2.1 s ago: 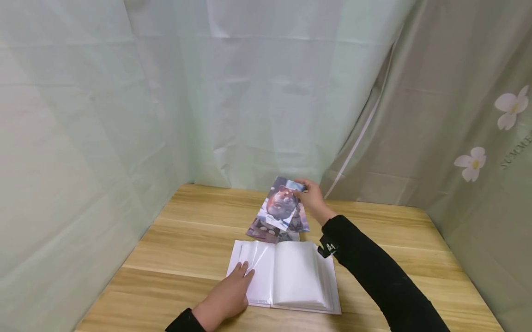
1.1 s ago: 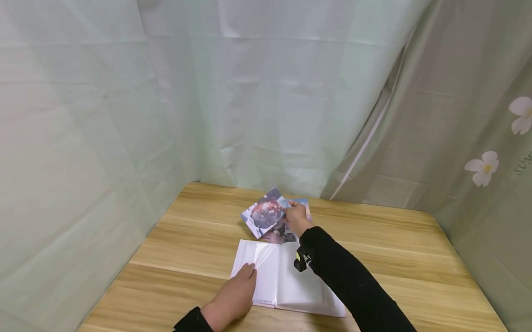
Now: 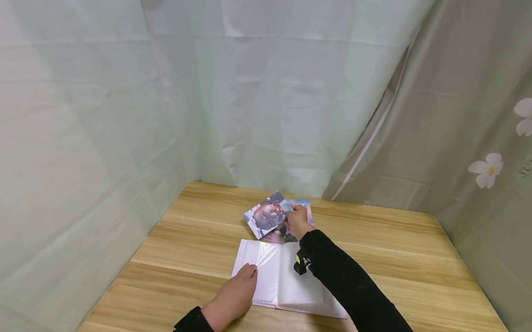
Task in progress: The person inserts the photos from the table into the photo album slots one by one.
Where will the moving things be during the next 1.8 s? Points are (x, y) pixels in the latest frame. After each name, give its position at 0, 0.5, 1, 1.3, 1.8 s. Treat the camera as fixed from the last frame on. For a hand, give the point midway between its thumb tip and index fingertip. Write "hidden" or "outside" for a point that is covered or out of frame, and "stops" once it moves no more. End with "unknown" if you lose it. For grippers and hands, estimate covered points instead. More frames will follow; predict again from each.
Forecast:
orange cat photo with gray background: (268, 216) (266, 221) (271, 226) stops

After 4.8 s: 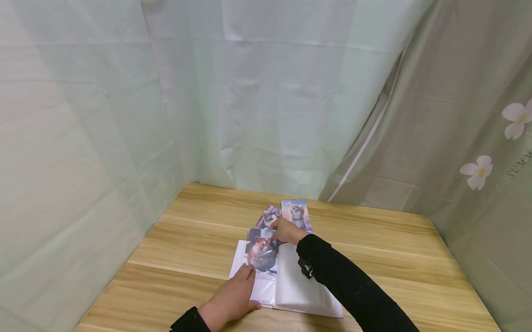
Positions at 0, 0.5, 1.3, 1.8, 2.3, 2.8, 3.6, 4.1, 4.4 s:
orange cat photo with gray background: (262, 253) (261, 257) (262, 257) (261, 259) (258, 267) stops
right hand: (261, 237) (261, 242) (256, 235) (256, 237) (254, 242) (255, 245) (255, 243) (264, 229) (274, 218)

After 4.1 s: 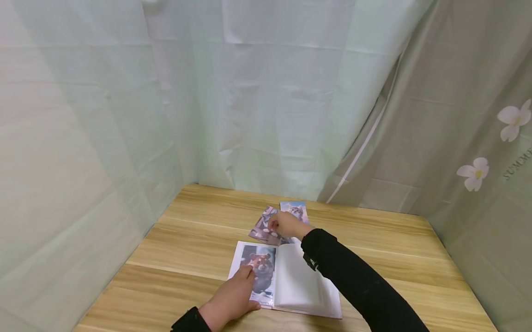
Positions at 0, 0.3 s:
right hand: (263, 230) (273, 219)

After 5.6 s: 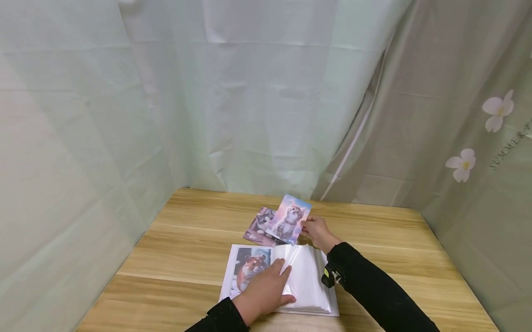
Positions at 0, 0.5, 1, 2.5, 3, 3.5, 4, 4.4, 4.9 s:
pastel blue and pink kitten photo: (288, 219) (293, 224) (294, 226) (292, 234) (293, 240) (293, 241) stops
right hand: (292, 223) (296, 227) (299, 225) (295, 233) (295, 237) (296, 237) (294, 224) stops

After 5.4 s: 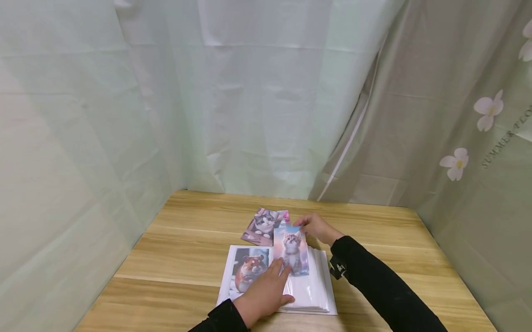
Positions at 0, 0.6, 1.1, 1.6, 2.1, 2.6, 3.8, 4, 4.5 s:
pastel blue and pink kitten photo: (291, 250) (292, 259) (291, 260) (292, 260) (292, 264) (292, 270) (292, 272) (291, 271) (286, 262)
right hand: (289, 230) (290, 238) (286, 236) (284, 238) (284, 240) (283, 243) (284, 242) (284, 240) (288, 230)

